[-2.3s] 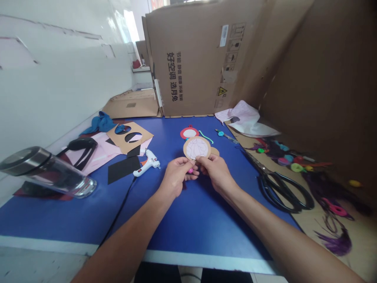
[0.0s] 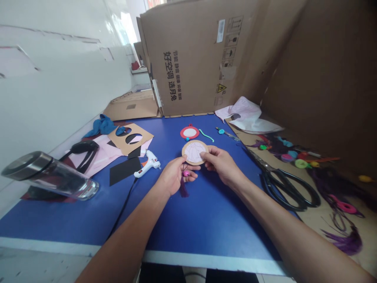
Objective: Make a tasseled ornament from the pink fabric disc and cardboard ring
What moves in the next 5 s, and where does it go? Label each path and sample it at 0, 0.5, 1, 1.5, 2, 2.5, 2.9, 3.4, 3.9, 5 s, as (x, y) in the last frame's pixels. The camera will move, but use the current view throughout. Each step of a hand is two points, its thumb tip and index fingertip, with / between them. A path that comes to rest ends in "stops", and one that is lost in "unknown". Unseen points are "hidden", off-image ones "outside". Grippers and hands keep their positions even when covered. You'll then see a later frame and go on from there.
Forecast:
pink fabric disc in cardboard ring: (195, 153) (191, 150) (192, 148) (189, 148) (189, 161) stops
purple tassel with pink bead: (186, 176) (188, 175) (190, 174) (191, 174) (197, 168) (197, 173) (192, 175) stops
left hand: (186, 156)/(194, 161) (185, 156)/(195, 158) (188, 153)/(197, 154) (186, 153)/(194, 155) (183, 159)/(179, 160) (202, 167)/(200, 159) (200, 163)/(200, 165) (200, 163)/(198, 167) (198, 159)/(200, 169) (200, 164)/(200, 168)
right hand: (200, 154)/(203, 156) (196, 152)/(199, 157) (188, 163)/(189, 163) (191, 162)/(195, 164) (198, 156)/(203, 159) (195, 158)/(200, 164) (195, 158)/(199, 163) (197, 157)/(199, 163) (197, 156)/(202, 165) (198, 160)/(197, 161)

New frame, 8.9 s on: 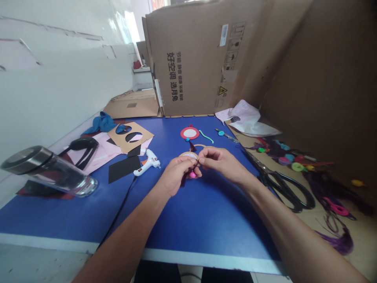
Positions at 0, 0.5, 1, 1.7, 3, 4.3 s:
purple tassel with pink bead: (191, 175) (193, 171) (194, 166) (191, 170) (198, 166) (201, 166)
left hand: (198, 161)/(200, 167) (198, 165)/(202, 164) (197, 159)/(196, 160) (194, 158)/(193, 159) (180, 158)/(178, 153) (181, 158)/(179, 152)
right hand: (198, 159)/(201, 165) (199, 160)/(198, 166) (194, 158)/(193, 154) (189, 161)/(191, 163) (201, 156)/(204, 157) (201, 157)/(204, 159)

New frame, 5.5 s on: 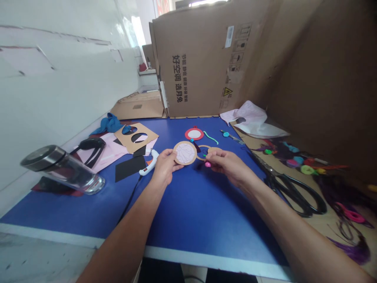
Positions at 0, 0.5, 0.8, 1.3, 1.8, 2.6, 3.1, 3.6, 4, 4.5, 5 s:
pink fabric disc in cardboard ring: (185, 153) (185, 149) (186, 148) (188, 148) (189, 148) (191, 149) (191, 149) (191, 150) stops
purple tassel with pink bead: (207, 164) (198, 173) (197, 173) (197, 172) (197, 172) (197, 172) (197, 172) (196, 172) stops
left hand: (179, 151)/(176, 152) (178, 147)/(175, 149) (180, 146)/(177, 149) (182, 145)/(178, 148) (183, 146)/(179, 149) (183, 147)/(180, 149) (183, 147)/(180, 150) (184, 148)/(181, 150) (183, 148)/(181, 150) (189, 152)/(186, 153) (195, 162)/(194, 161)
right hand: (204, 159)/(208, 160) (196, 166)/(198, 167) (195, 166)/(197, 167) (196, 165)/(198, 166) (196, 165)/(198, 166) (196, 165)/(198, 167) (195, 164)/(198, 167) (195, 165)/(199, 167) (194, 165)/(199, 167) (194, 165)/(199, 168) (193, 167)/(199, 171)

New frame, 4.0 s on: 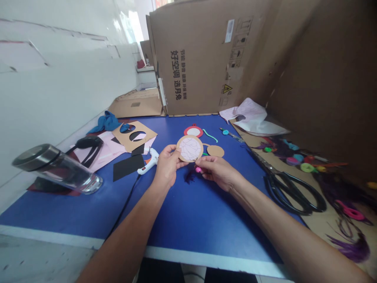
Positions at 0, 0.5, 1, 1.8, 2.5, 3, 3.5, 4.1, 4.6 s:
pink fabric disc in cardboard ring: (190, 149) (189, 149) (188, 150) (185, 148) (183, 148) (183, 151) stops
purple tassel with pink bead: (196, 171) (196, 171) (194, 173) (191, 174) (199, 165) (200, 164) (202, 162) stops
left hand: (182, 147)/(179, 149) (188, 151)/(185, 151) (194, 161)/(193, 160) (191, 158)/(190, 160) (192, 157)/(190, 156) stops
right hand: (193, 163)/(198, 166) (193, 164)/(198, 167) (192, 166)/(198, 170) (191, 166)/(192, 162) (193, 165)/(195, 160) (195, 163)/(194, 163) (195, 161)/(195, 157) (198, 160)/(197, 162) (198, 160)/(196, 156)

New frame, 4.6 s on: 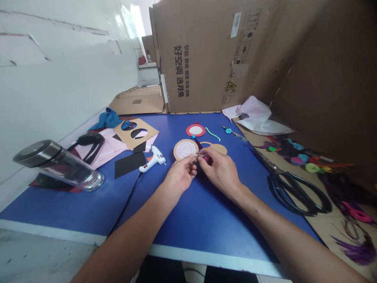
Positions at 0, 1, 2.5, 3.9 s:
pink fabric disc in cardboard ring: (186, 150) (185, 151) (187, 152) (195, 163)
left hand: (195, 156)/(195, 154) (192, 156)/(192, 155) (192, 154)/(196, 155) (200, 161)/(203, 151)

